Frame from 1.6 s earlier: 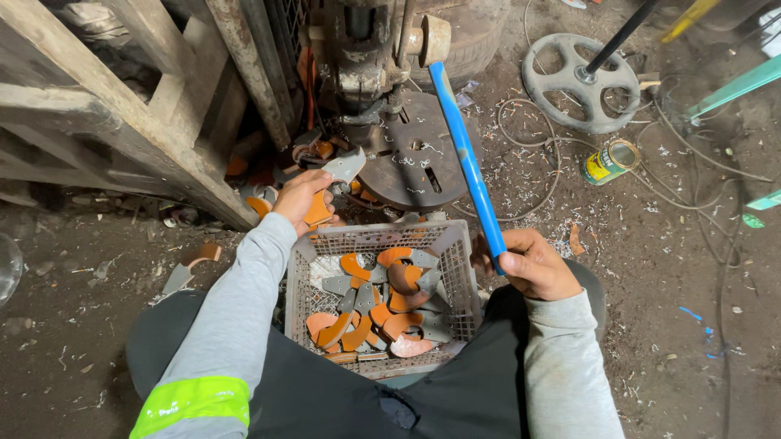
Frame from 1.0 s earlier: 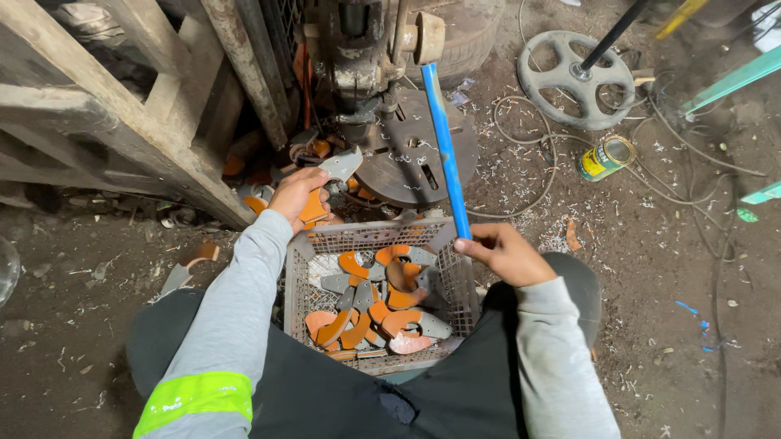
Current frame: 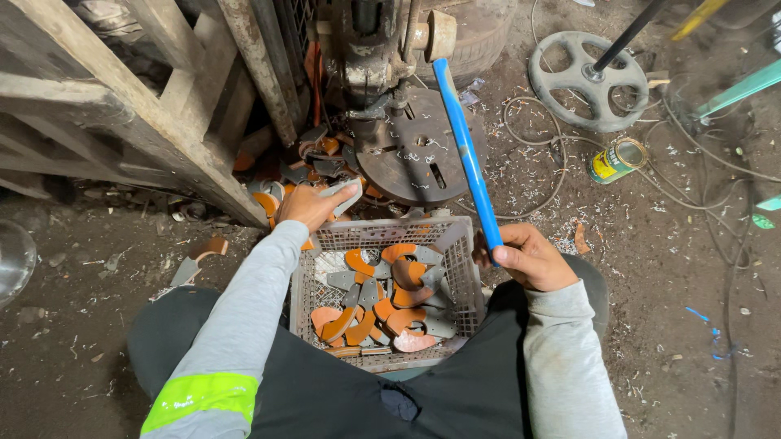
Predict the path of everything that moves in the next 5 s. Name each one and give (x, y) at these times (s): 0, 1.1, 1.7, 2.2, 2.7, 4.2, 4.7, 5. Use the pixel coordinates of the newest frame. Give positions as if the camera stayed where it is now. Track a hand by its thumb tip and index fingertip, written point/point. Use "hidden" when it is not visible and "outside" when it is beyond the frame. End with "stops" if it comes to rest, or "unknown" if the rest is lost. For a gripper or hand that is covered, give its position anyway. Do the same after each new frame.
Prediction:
blue drill press lever: (469, 159) (472, 155) (481, 153) (479, 176) (493, 176) hidden outside (484, 55)
grey blade with orange handle: (330, 207) (341, 291) stops
grey blade with brown handle: (196, 259) (196, 259) (196, 259) (208, 268) hidden (355, 246) (365, 189) (362, 178)
left hand: (353, 190)/(331, 210) (335, 255)/(338, 248) (213, 271)/(203, 268) (238, 266)/(218, 269) (241, 267)/(222, 267) (351, 254)/(352, 239) (363, 212)/(360, 190) (359, 204)/(354, 191)
right hand: (499, 255)/(480, 253) (507, 252)/(487, 253) (496, 246)/(476, 224) (505, 245)/(468, 255) (515, 241)/(498, 238) (471, 297)/(470, 302) unknown

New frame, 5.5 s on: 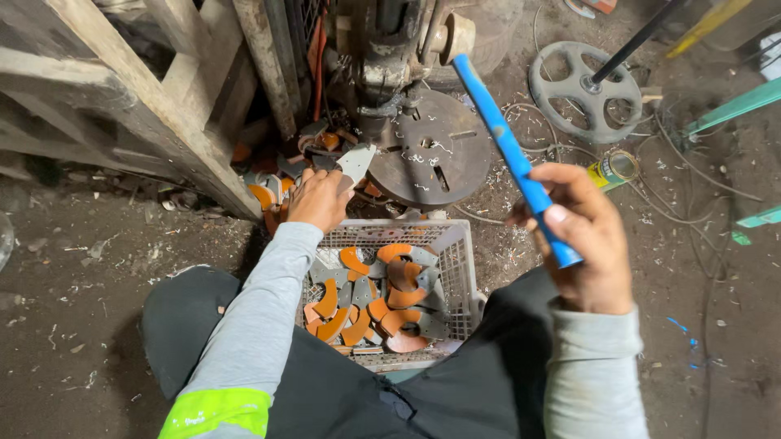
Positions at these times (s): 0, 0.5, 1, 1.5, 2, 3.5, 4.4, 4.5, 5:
blue drill press lever: (511, 152) (483, 165) (467, 160) (464, 160) (468, 165) (458, 163) (453, 154) stops
grey blade with brown handle: (345, 173) (348, 172) (347, 172) (347, 172) (346, 172) (367, 167) stops
left hand: (349, 195)/(339, 179) (349, 195)/(341, 179) (347, 195)/(340, 180) (346, 194)/(338, 183) (345, 194)/(337, 184) (362, 185)/(356, 175) stops
right hand: (555, 208)/(535, 183) (513, 238)/(488, 246) (478, 236)/(464, 243) (477, 234)/(465, 241) (485, 238)/(471, 251) (469, 245)/(464, 249) stops

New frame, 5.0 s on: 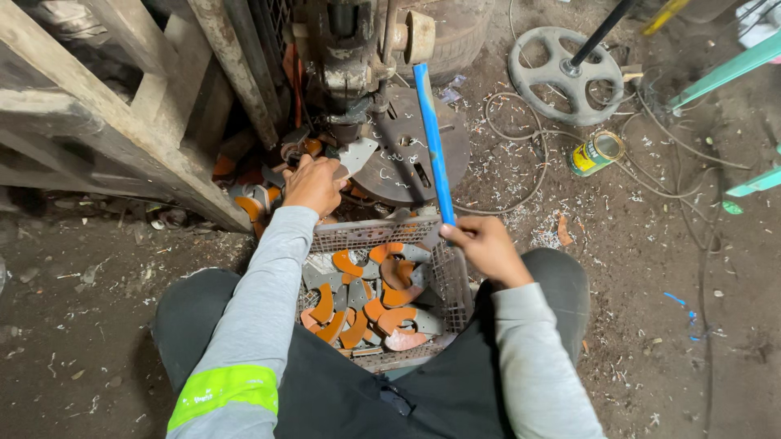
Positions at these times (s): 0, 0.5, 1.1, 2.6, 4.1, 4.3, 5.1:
blue drill press lever: (434, 149) (462, 157) (455, 154) (438, 152) (450, 156) (440, 154) (438, 153)
grey blade with brown handle: (347, 165) (338, 163) (337, 160) (337, 162) (338, 166) (338, 164) (329, 164)
left hand: (343, 185)/(338, 172) (340, 180)/(332, 170) (337, 178)/(330, 166) (338, 180)/(332, 167) (333, 163)/(340, 167) (332, 161)/(339, 165) (326, 155)/(332, 161)
right hand: (448, 230)/(450, 237) (507, 238)/(492, 262) (483, 244)/(468, 258) (455, 245)/(451, 243) (468, 252)/(454, 247) (461, 249)/(457, 253) (456, 250)/(450, 247)

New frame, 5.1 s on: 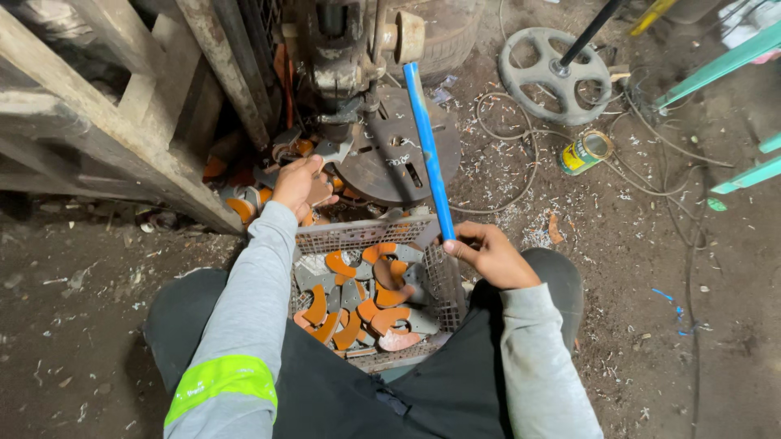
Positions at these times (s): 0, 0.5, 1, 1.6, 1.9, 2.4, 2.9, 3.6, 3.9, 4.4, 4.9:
blue drill press lever: (431, 155) (440, 158) (447, 159) (449, 156) (452, 157) (439, 155) (435, 163) (441, 158) (441, 151) (444, 153) (458, 154)
grey blade with brown handle: (322, 167) (320, 168) (314, 182) (314, 183) (312, 225) (395, 311) (391, 275) stops
grey blade with orange handle: hidden hidden hidden hidden hidden hidden hidden (255, 211) (294, 176) (340, 174) (341, 168)
left hand: (318, 158)/(325, 164) (317, 160)/(324, 166) (310, 175)/(317, 178) (310, 182)/(316, 186) (328, 205)/(311, 217) (329, 253)/(329, 254) (275, 233)/(271, 234) (271, 217)/(268, 220) (293, 189)/(293, 192) (340, 194)/(333, 175) (341, 186)/(334, 165)
right hand: (449, 251)/(444, 248) (474, 254)/(460, 257) (482, 256)/(465, 260) (478, 250)/(464, 250) (499, 252)/(482, 258) (473, 254)/(458, 257) (467, 259)/(457, 265) (469, 254)/(458, 259) (469, 247)/(457, 251) (472, 247)/(458, 254) (501, 242)/(473, 251)

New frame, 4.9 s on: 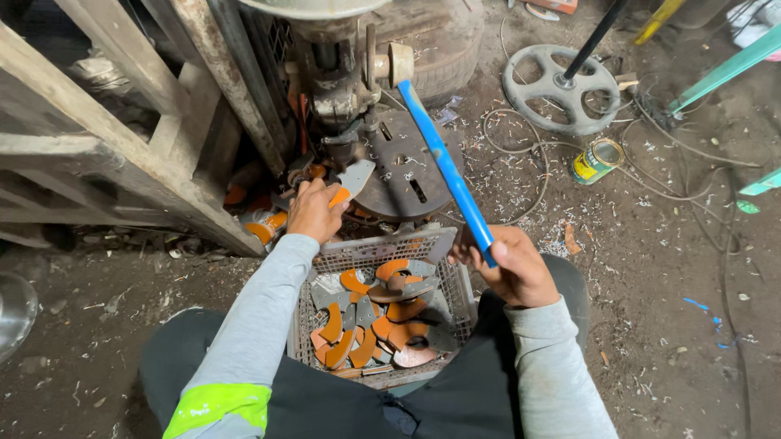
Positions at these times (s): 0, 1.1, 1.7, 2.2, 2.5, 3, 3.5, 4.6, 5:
blue drill press lever: (447, 171) (435, 174) (438, 172) (440, 172) (427, 170) (437, 170) (439, 173) (426, 169) (426, 172)
right hand: (492, 253)/(469, 263) (453, 258)/(449, 266) (467, 256)/(458, 263) (468, 258)/(457, 261) (448, 253)/(448, 256) (474, 251)/(460, 260) (476, 255)/(461, 261) (447, 253)/(447, 253) (445, 254)/(445, 259)

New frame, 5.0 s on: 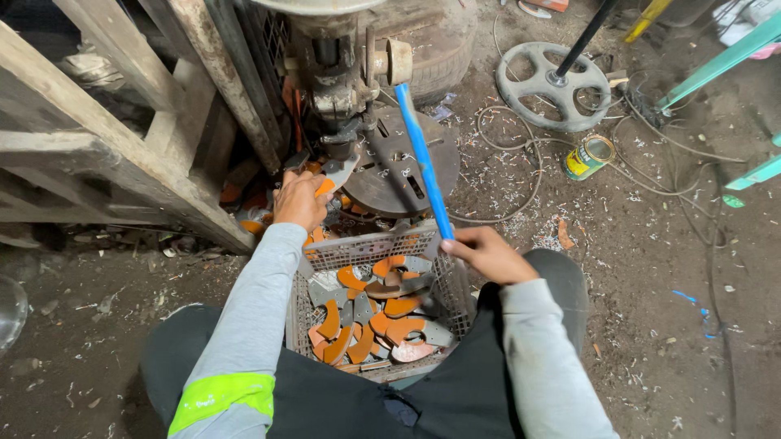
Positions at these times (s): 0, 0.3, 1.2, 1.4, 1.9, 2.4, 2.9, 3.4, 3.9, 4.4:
blue drill press lever: (425, 165) (440, 167) (435, 163) (425, 160) (429, 164) (440, 165) (426, 163) (430, 166) (423, 163) (440, 163)
grey blade with orange handle: (331, 180) (327, 184) (319, 193) (321, 192) (321, 192) (328, 183) (331, 182) (340, 185) (340, 185) (399, 267)
left hand: (330, 197)/(325, 179) (326, 201)/(320, 183) (320, 211)/(315, 191) (320, 211)/(315, 190) (320, 209)/(315, 189) (328, 201)/(322, 183) (332, 198)/(326, 180) (338, 201)/(334, 183) (338, 202)/(333, 182) (388, 261)/(404, 259)
right hand: (445, 246)/(444, 251) (478, 247)/(474, 262) (458, 250)/(447, 252) (447, 245)/(444, 244) (452, 247)/(452, 251) (483, 246)/(467, 256) (449, 248)/(446, 254) (453, 252)/(450, 262) (444, 247)/(442, 251) (478, 249)/(468, 259)

